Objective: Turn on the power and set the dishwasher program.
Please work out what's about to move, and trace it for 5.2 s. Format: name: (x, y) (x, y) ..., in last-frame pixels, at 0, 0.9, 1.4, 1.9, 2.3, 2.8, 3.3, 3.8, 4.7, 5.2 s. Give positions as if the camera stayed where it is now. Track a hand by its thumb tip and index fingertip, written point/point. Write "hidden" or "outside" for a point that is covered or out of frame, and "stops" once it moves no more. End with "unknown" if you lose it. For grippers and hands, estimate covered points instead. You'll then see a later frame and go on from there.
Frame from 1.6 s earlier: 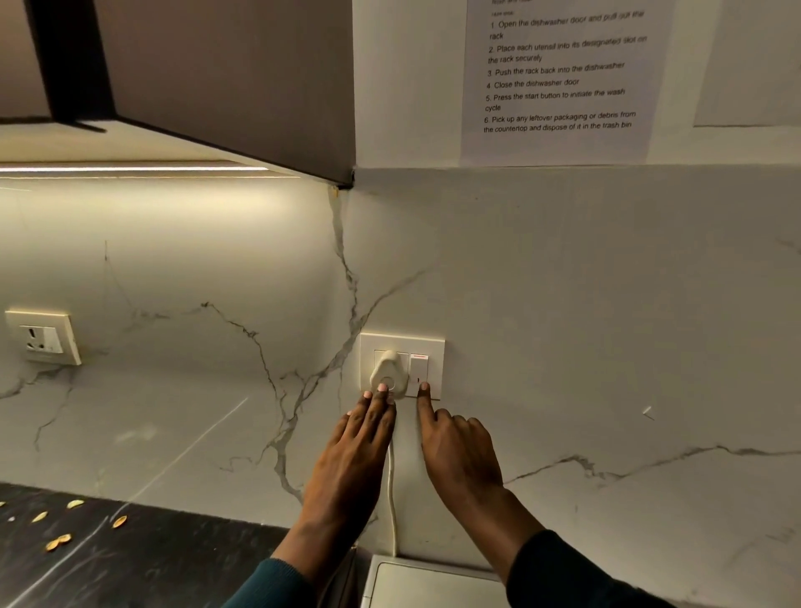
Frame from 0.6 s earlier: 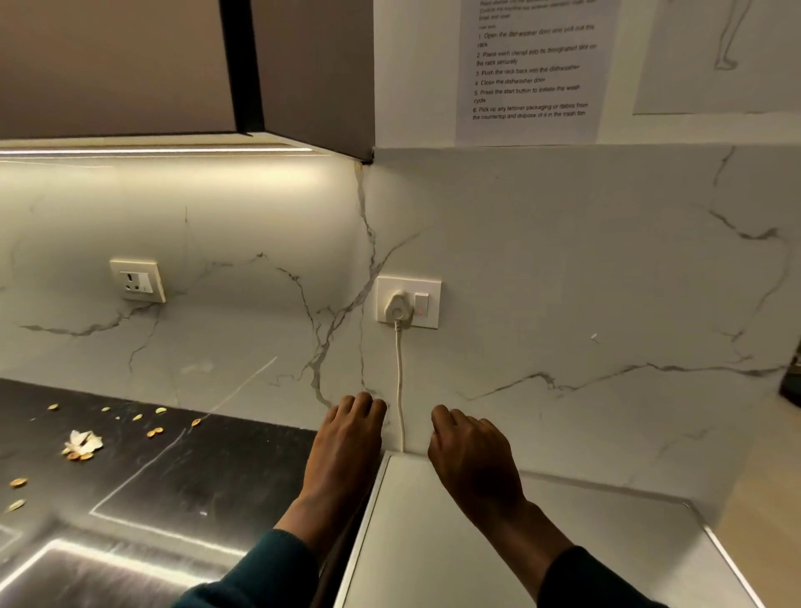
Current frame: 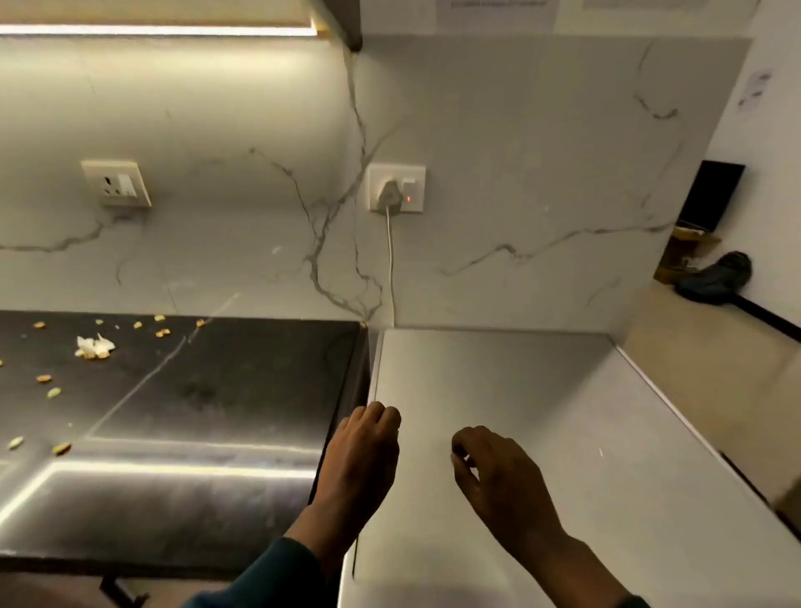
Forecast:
left hand: (393, 433)/(395, 436) outside outside outside outside outside outside outside outside outside
right hand: (458, 459)/(460, 460) outside outside outside outside outside outside outside outside outside

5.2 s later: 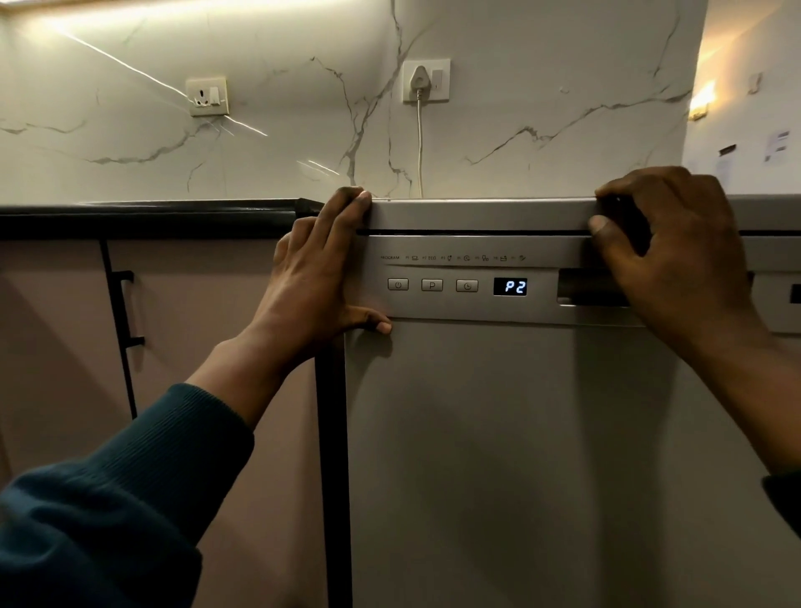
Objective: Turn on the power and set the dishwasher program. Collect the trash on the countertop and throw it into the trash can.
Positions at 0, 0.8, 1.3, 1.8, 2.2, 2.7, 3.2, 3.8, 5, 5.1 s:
pistachio shells: hidden (123, 210) (123, 210) (123, 210) (123, 210) (123, 210) (123, 210) (9, 252) outside (16, 251)
left hand: (405, 323)/(365, 197) (376, 102)/(356, 132) outside outside (46, 43)/(58, 67) outside outside/(20, 174) outside/(10, 176) outside outside/(2, 168)
right hand: (599, 222)/(608, 199) (472, 147)/(490, 129) outside (187, 42)/(180, 25) (162, 107)/(156, 104) (105, 172)/(99, 169) (88, 183)/(80, 175) (70, 207)/(58, 194) outside (30, 151)/(21, 146)

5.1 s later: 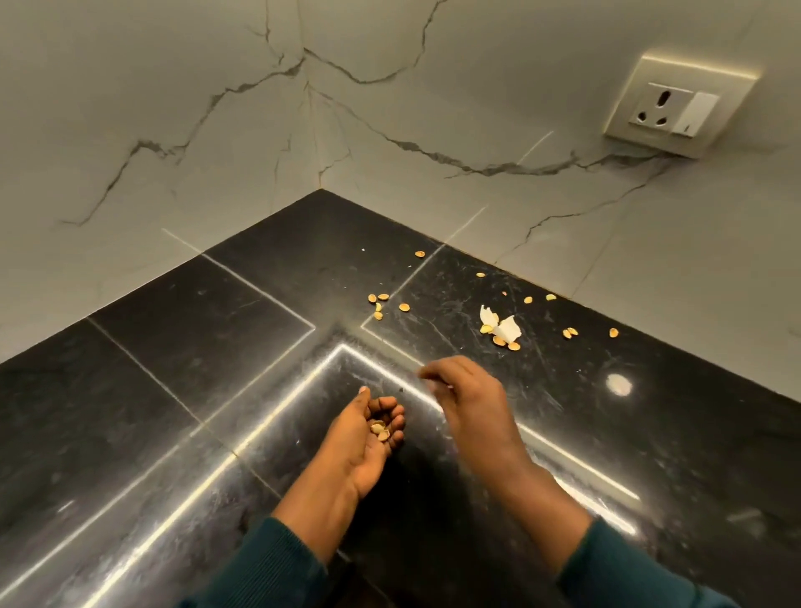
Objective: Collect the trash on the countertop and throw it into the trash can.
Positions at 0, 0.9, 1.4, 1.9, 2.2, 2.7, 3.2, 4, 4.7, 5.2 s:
pistachio shells: (380, 431) (416, 399) (445, 381) (442, 382) (467, 387) (436, 380) (474, 392) (435, 384) (498, 409) (481, 403)
white eggshell piece: (508, 330) (508, 330) (512, 331) (517, 333) (479, 333) (441, 348) (480, 355) (445, 350) (516, 384) (499, 371)
white eggshell piece: (488, 317) (488, 317) (488, 317) (488, 317) (488, 317) (483, 334) (506, 338) stops
left hand: (368, 387)/(395, 404) (415, 350)/(439, 363) (444, 331)/(470, 343) (442, 333)/(469, 345) (462, 324)/(488, 335) (438, 326)/(458, 332) (477, 328)/(500, 338) (447, 327)/(466, 339) (509, 356)/(540, 366) (501, 347)/(523, 358)
right hand: (431, 387)/(418, 375) (465, 370)/(454, 353) (484, 329)/(483, 309) (516, 336)/(507, 322) (475, 343)/(468, 312) (480, 353)/(471, 337) (498, 345)/(484, 326) (517, 401)/(496, 376) (541, 376)/(522, 355) (538, 416)/(530, 402)

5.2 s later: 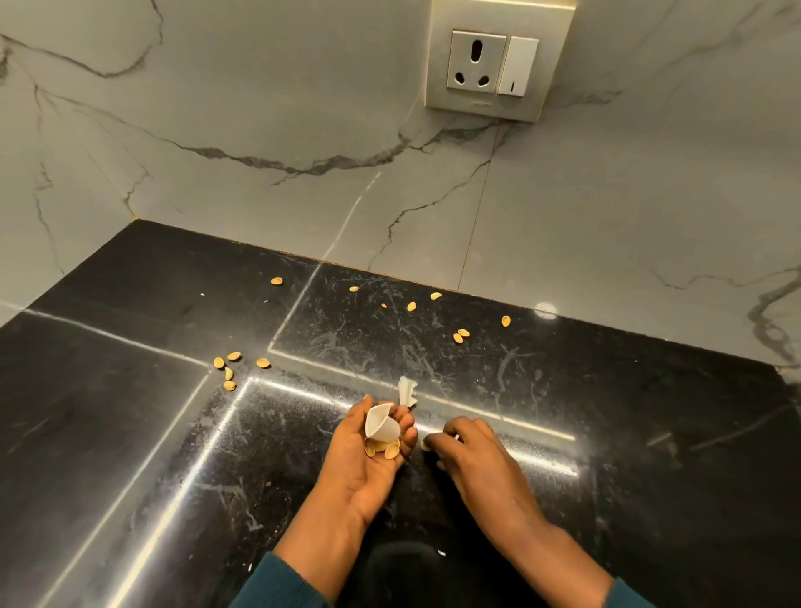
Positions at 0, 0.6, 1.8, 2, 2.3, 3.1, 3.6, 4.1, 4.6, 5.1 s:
pistachio shells: (382, 448) (365, 454) (383, 374) (377, 381) (368, 402) (325, 383) (298, 382) (257, 420) (239, 414) (250, 406)
white eggshell piece: (382, 422) (367, 430) (374, 355) (368, 362) (360, 382) (326, 369) (296, 369) (249, 407) (230, 401) (241, 391)
white eggshell piece: (407, 391) (407, 391) (383, 386) (377, 392) (368, 416) (338, 401) (310, 400) (265, 437) (248, 433) (254, 426)
left hand: (376, 395)/(402, 405) (360, 395)/(390, 407) (373, 335)/(393, 341) (367, 343)/(383, 350) (359, 359)/(377, 372) (327, 356)/(343, 358) (296, 354)/(313, 354) (249, 393)/(266, 392) (227, 381)/(246, 385) (239, 371)/(262, 375)
right hand: (436, 463)/(423, 450) (409, 429)/(403, 418) (468, 324)/(485, 301) (453, 355)/(442, 335) (452, 358)/(438, 358) (409, 305)/(419, 278) (429, 314)/(425, 312) (345, 341)/(338, 339) (319, 332)/(310, 321) (289, 367)/(278, 359)

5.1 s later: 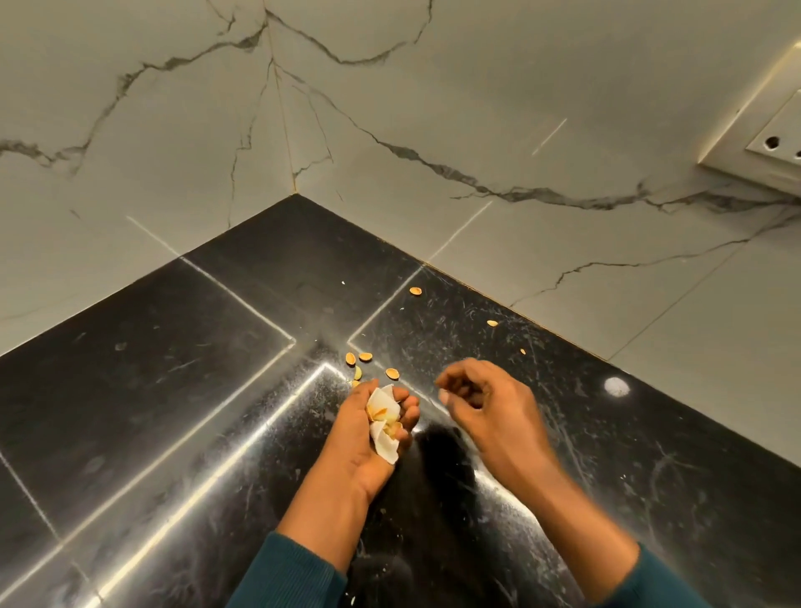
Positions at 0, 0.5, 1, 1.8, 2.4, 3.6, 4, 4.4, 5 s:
pistachio shells: (387, 421) (381, 397) (302, 395) (300, 419) hidden (306, 422) (313, 557) outside outside
white eggshell piece: (382, 402) (375, 382) (294, 379) (292, 405) hidden (299, 411) (302, 540) outside outside
white eggshell piece: (384, 444) (380, 422) (302, 419) (298, 445) (349, 455) (317, 448) (331, 587) outside outside
left hand: (382, 379)/(408, 393) (380, 357)/(402, 371) (305, 358)/(324, 365) (299, 384)/(318, 392) (342, 394)/(349, 399) (308, 390)/(323, 392) (311, 505)/(332, 511) outside outside
right hand: (442, 396)/(438, 386) (480, 343)/(523, 323) (371, 300)/(379, 275) (388, 401)/(373, 398) (329, 432)/(312, 416) (389, 488)/(386, 486) (466, 509)/(457, 516) outside outside

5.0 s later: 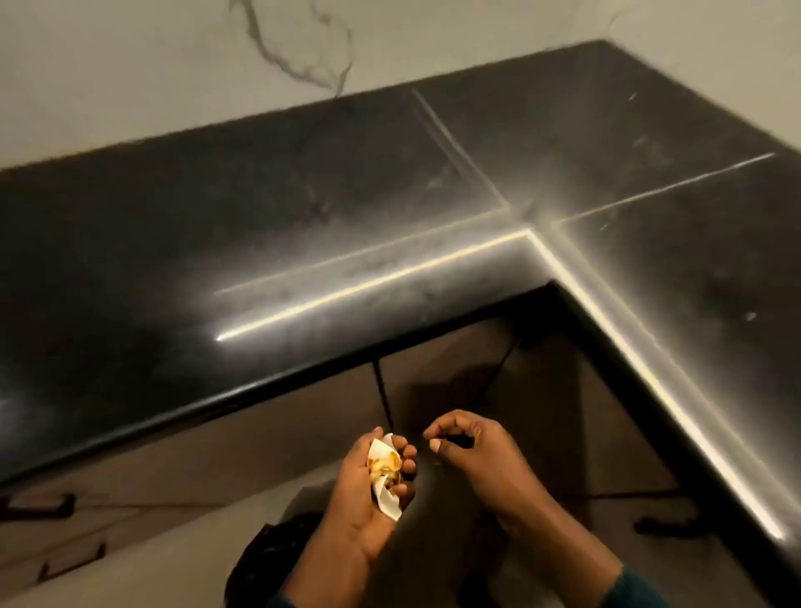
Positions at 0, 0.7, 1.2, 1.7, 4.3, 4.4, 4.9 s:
pistachio shells: (386, 468) outside (274, 598) hidden hidden hidden hidden
white eggshell piece: (383, 453) (258, 602) hidden hidden hidden hidden hidden
white eggshell piece: (387, 500) outside hidden hidden hidden hidden hidden
left hand: (384, 433)/(404, 447) (257, 588)/(276, 581) (260, 592)/(270, 590) (289, 585)/(297, 577) unknown
right hand: (432, 446)/(425, 441) (289, 600)/(276, 605) (292, 596)/(279, 596) (314, 578)/(303, 577) (633, 249)/(614, 243) (669, 240)/(653, 228) (697, 170)/(749, 164)

